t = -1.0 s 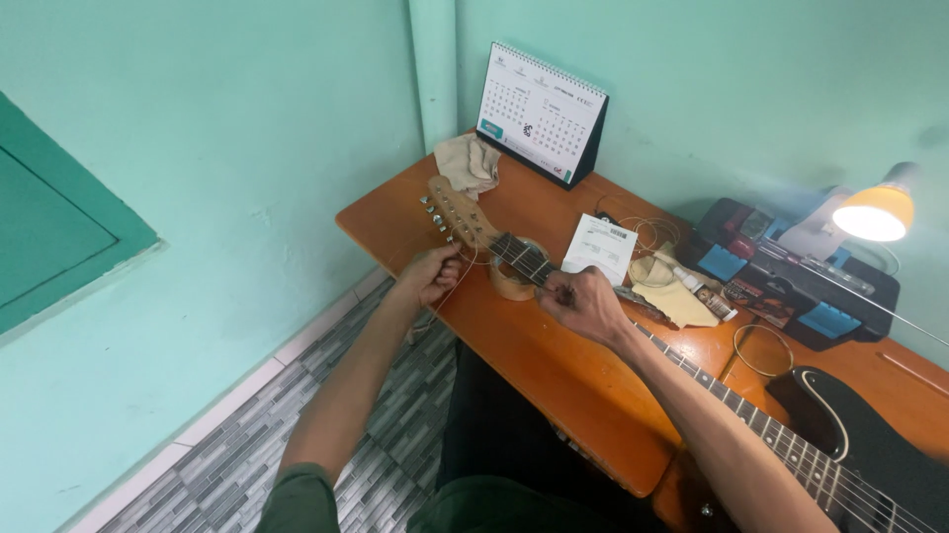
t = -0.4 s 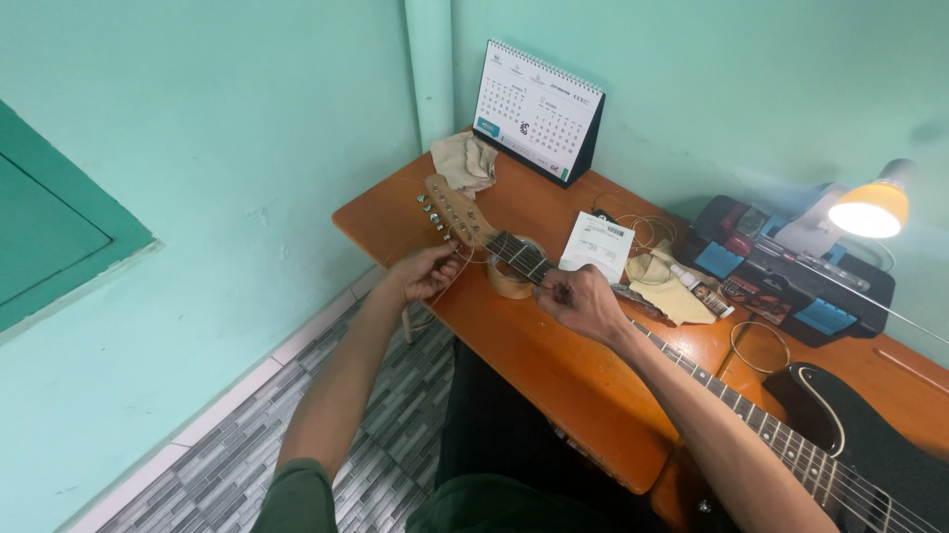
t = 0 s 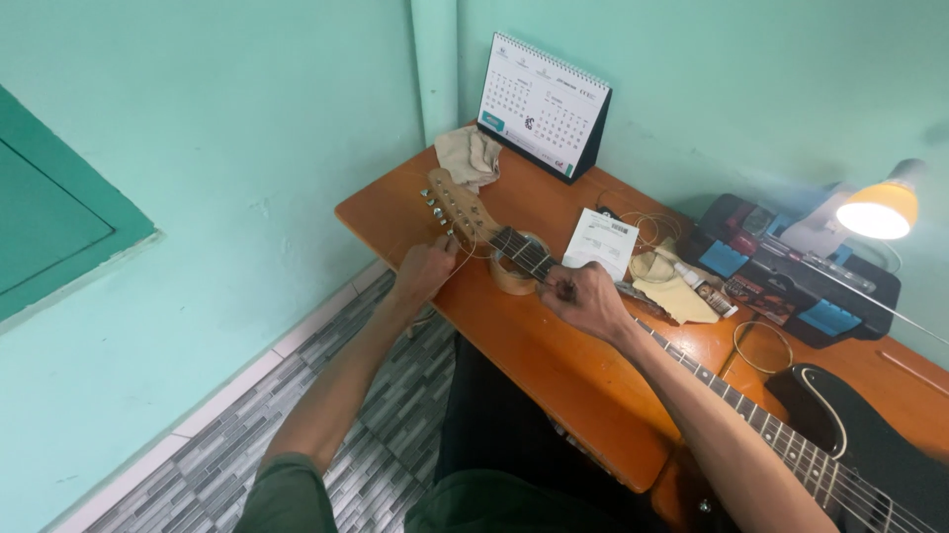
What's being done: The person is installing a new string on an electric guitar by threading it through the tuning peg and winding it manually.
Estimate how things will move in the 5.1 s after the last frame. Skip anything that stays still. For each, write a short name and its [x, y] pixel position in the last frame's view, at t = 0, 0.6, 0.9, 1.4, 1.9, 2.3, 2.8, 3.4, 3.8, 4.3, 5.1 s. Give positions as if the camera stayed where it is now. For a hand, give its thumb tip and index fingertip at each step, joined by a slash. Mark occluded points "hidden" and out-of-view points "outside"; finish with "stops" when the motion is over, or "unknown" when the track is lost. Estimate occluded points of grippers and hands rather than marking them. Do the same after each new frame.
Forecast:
left hand: [445, 264]/[449, 251] [449, 263]/[451, 253] [458, 237]/[458, 254] [446, 259]/[447, 257] [463, 245]/[458, 250] [460, 246]/[459, 246] [461, 248]/[457, 241] [462, 244]/[459, 246] [453, 253]/[456, 248] [466, 240]/[466, 255] [465, 237]/[458, 254]

